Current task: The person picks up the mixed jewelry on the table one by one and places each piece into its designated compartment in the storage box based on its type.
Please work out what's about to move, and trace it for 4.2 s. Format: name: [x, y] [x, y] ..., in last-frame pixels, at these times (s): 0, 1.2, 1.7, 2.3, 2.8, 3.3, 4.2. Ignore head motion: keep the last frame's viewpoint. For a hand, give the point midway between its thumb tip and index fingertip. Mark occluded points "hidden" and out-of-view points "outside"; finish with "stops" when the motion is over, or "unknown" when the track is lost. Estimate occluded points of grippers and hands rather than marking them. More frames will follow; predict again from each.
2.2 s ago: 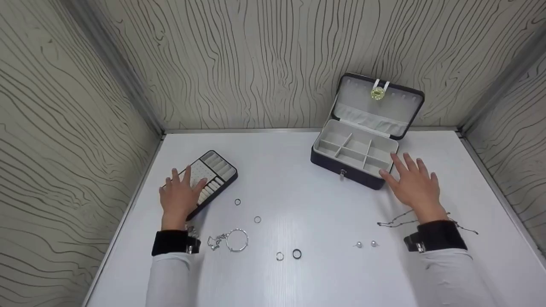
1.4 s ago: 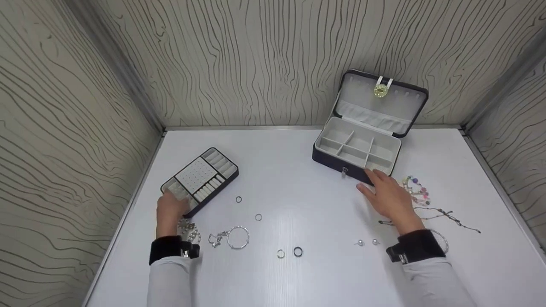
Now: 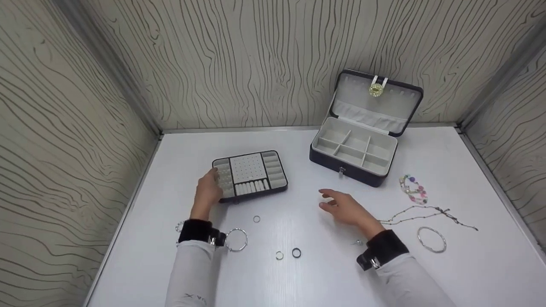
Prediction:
jewelry organizer tray: [249, 176] [295, 193] [307, 196] stops
left hand: [223, 187] [267, 203] [277, 207] [277, 212] [274, 211] [256, 209] [275, 219]
right hand: [326, 204] [338, 204] [351, 208] [350, 212] [348, 203] [347, 199] [356, 220]

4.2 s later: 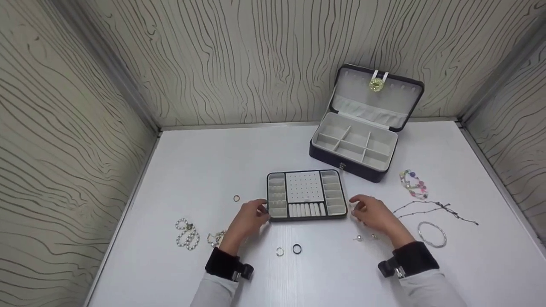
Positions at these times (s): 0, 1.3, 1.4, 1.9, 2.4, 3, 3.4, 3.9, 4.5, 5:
pearl stud earring: [358, 238] [351, 214] [348, 212] [321, 191] [317, 193] [313, 198] stops
left hand: [275, 216] [274, 204] stops
right hand: [357, 215] [351, 226] [347, 221] [326, 199] [322, 198] [318, 203] [318, 202] [334, 201] [373, 223] [381, 243]

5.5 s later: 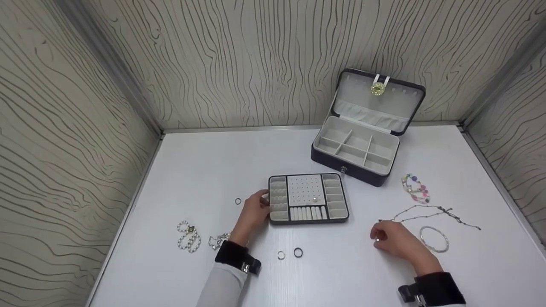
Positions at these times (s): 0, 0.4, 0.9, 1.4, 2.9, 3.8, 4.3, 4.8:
pearl stud earring: [376, 240] [370, 235] [342, 209] [329, 192] [323, 196] stops
right hand: [380, 249] [374, 242] [348, 216] [335, 199] [329, 203] [328, 203] [332, 202] [356, 198]

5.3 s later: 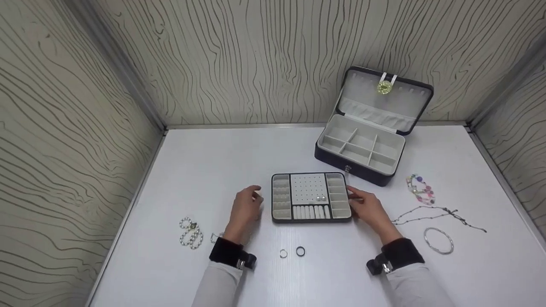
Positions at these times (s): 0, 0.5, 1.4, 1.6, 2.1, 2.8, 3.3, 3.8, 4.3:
small silver ring: [240, 198] [240, 198] [240, 198] hidden hidden hidden [263, 203] [286, 204] [294, 210]
left hand: [267, 201] [243, 204] [247, 205] [246, 206] [246, 210] [249, 208] [272, 206] [292, 210] [300, 216]

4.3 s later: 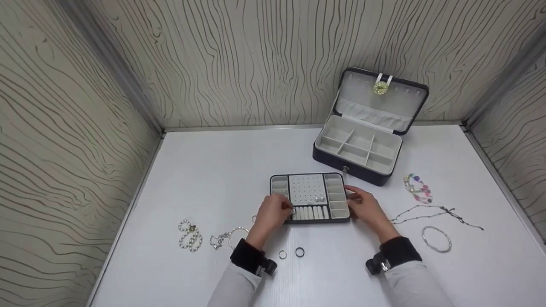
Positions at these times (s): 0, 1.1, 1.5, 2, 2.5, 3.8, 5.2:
left hand: [299, 217] [305, 220] [305, 220] [303, 220] [301, 221] [286, 217] [263, 225]

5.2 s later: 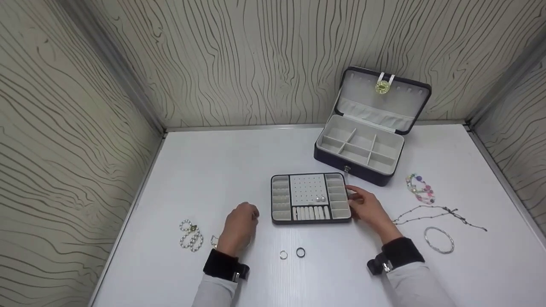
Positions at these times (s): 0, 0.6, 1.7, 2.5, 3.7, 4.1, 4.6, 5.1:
thin silver ring: hidden [255, 219] [279, 205] [299, 211] [302, 212] hidden hidden hidden
left hand: [264, 225] [263, 226] [286, 212] [305, 217] [309, 218] [310, 220] [308, 221] [301, 222]

